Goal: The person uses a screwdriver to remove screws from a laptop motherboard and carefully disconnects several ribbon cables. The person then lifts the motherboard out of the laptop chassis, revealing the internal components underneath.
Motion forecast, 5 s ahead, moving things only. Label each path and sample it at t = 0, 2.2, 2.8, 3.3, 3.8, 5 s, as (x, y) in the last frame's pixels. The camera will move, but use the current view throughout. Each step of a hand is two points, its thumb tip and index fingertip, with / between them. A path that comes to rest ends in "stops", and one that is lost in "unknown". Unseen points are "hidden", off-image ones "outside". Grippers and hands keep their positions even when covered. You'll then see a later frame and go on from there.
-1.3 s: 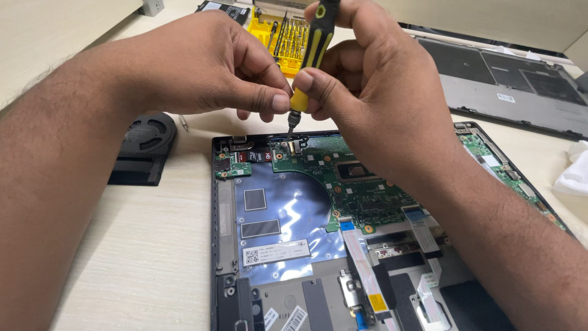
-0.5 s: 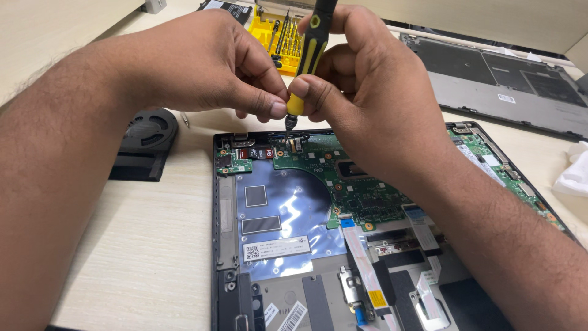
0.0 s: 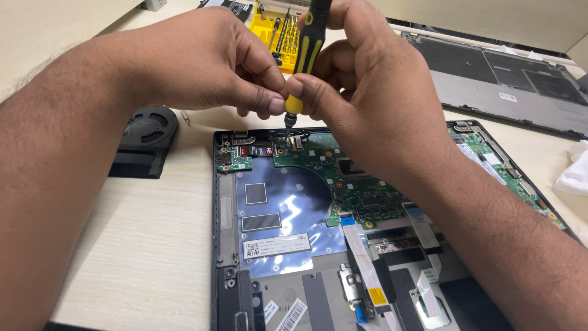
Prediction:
yellow and black screwdriver: (305, 63) (288, 68) (282, 68) (293, 65) (294, 64) (285, 71)
left hand: (283, 105)/(278, 99) (314, 59)/(303, 47) (288, 37)/(307, 43) (303, 32)/(299, 40) (281, 30)/(291, 26) (299, 61)/(303, 34)

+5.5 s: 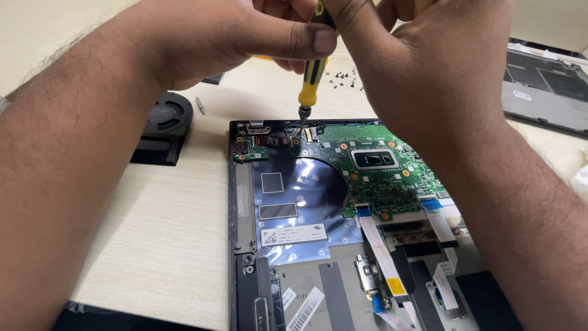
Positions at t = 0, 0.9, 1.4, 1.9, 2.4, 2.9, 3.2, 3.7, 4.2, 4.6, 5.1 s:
yellow and black screwdriver: (314, 64) (335, 63) (337, 52) (334, 54) (325, 38) (330, 44) (333, 39) (378, 69) (368, 106) (375, 117) (349, 147)
left hand: (336, 52)/(327, 42) (346, 56)/(346, 47) (348, 85)/(336, 67) (340, 122)/(298, 100) (323, 111)/(292, 96) (283, 119)/(284, 114) (285, 130)/(284, 122) (279, 135)/(276, 131) (269, 127)/(280, 121) (215, 96)/(254, 70) (224, 112)/(264, 87)
right hand: (349, 3)/(349, 18) outside outside outside (318, 66)/outside (336, 20)/outside (322, 53)/outside (364, 68)/outside (343, 86)/(351, 117) (357, 132)/(340, 116) (325, 172)/(330, 138)

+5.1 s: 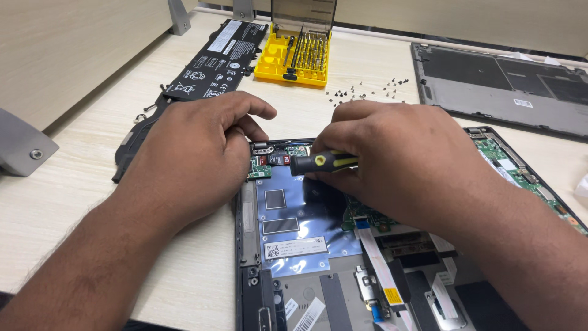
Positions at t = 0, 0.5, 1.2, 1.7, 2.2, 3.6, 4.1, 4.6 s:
yellow and black screwdriver: (347, 162) (333, 178) (354, 159) (351, 171) (343, 140) (303, 117) (303, 119) (305, 121)
left hand: (230, 141)/(265, 114) (247, 153)/(264, 116) (264, 168)/(264, 157) (268, 172)/(270, 163) (268, 171)/(269, 162) (254, 156)/(255, 153) stops
right hand: (326, 187)/(329, 154) (330, 192)/(330, 167) (332, 180)/(326, 154) (326, 198)/(304, 171) (324, 163)/(306, 142) (294, 155)/(274, 147) (290, 158)/(272, 147) (289, 157)/(266, 147)

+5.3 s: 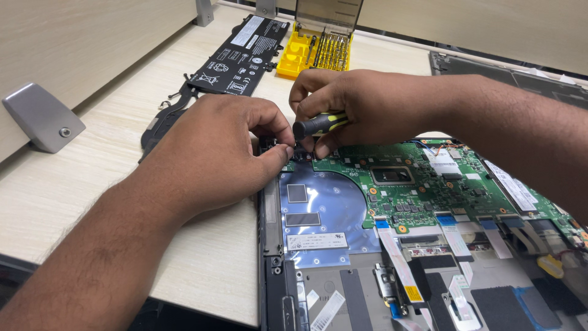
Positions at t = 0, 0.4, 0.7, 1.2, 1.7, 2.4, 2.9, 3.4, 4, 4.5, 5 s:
yellow and black screwdriver: (336, 120) (346, 122) (381, 120) (422, 162) (433, 155) (405, 179) (388, 195) (389, 168) (372, 173) (367, 128) (389, 130)
small green circuit board with ribbon cable: (288, 165) (288, 165) (288, 165) (282, 157) (302, 159) (288, 166) (286, 166) (288, 163) (277, 157) (292, 135) (330, 161)
left hand: (282, 158)/(281, 156) (282, 157)/(280, 155) (281, 157)/(281, 154) (301, 167)/(290, 160) (298, 167)/(280, 160) (301, 158)/(288, 153) (292, 153)/(280, 155) (290, 147)/(282, 145) (276, 128)/(271, 131) (297, 110)/(300, 116) (305, 106)/(310, 123)
right hand: (317, 157)/(299, 141) (326, 156)/(312, 148) (375, 139)/(324, 133) (406, 185)/(364, 162) (390, 180)/(372, 158) (379, 206)/(348, 173) (368, 220)/(328, 174) (347, 192)/(374, 165) (353, 195)/(354, 165) (320, 152)/(342, 127) (339, 145)/(355, 177)

